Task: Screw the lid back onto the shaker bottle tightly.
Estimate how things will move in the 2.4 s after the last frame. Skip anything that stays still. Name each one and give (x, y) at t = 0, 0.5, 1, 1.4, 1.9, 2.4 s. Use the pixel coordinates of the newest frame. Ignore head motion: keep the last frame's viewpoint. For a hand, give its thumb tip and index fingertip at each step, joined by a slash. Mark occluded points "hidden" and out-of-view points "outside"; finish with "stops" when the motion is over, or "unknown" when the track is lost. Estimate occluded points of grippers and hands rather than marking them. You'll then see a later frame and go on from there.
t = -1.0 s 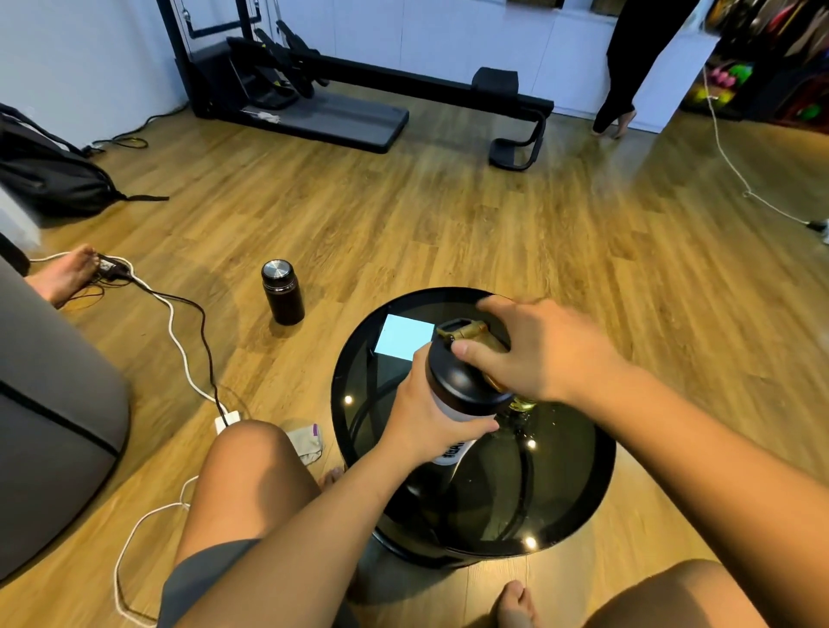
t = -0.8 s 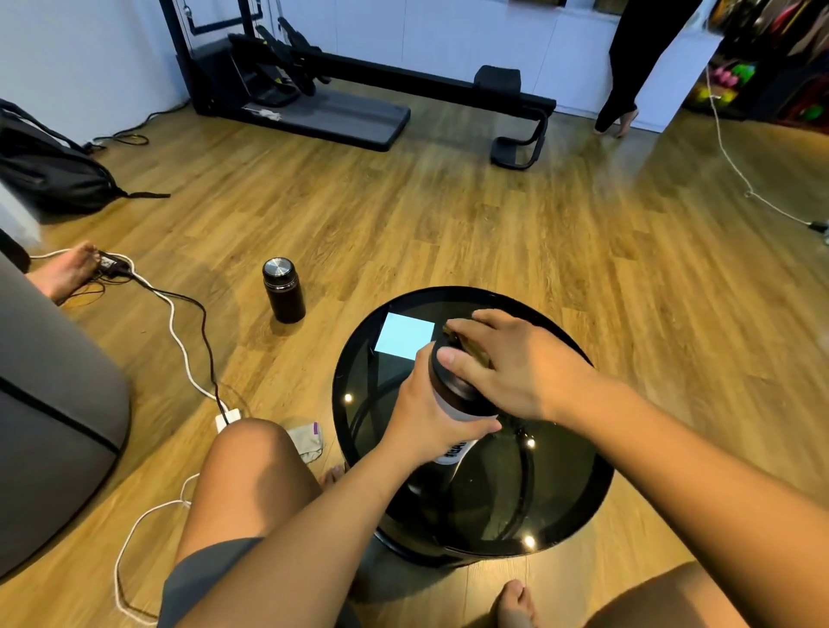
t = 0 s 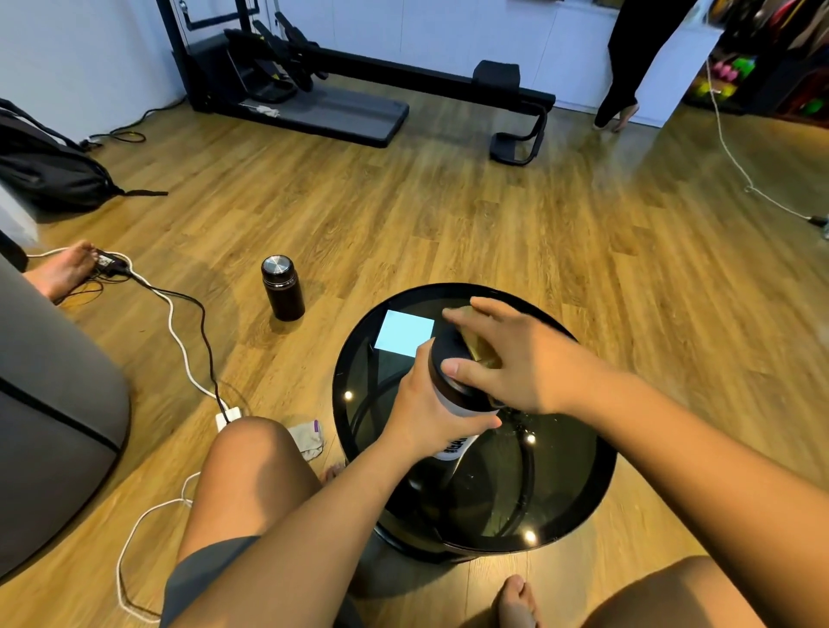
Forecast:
left hand: (494, 423)/(450, 356) (492, 422)/(443, 344) (500, 420)/(447, 332) (489, 423)/(458, 372) (480, 424)/(471, 376) (477, 422)/(469, 392)
right hand: (444, 359)/(446, 310) (450, 372)/(464, 312) (437, 396)/(433, 317) (419, 373)/(440, 319) (422, 372)/(432, 314) (417, 360)/(440, 313)

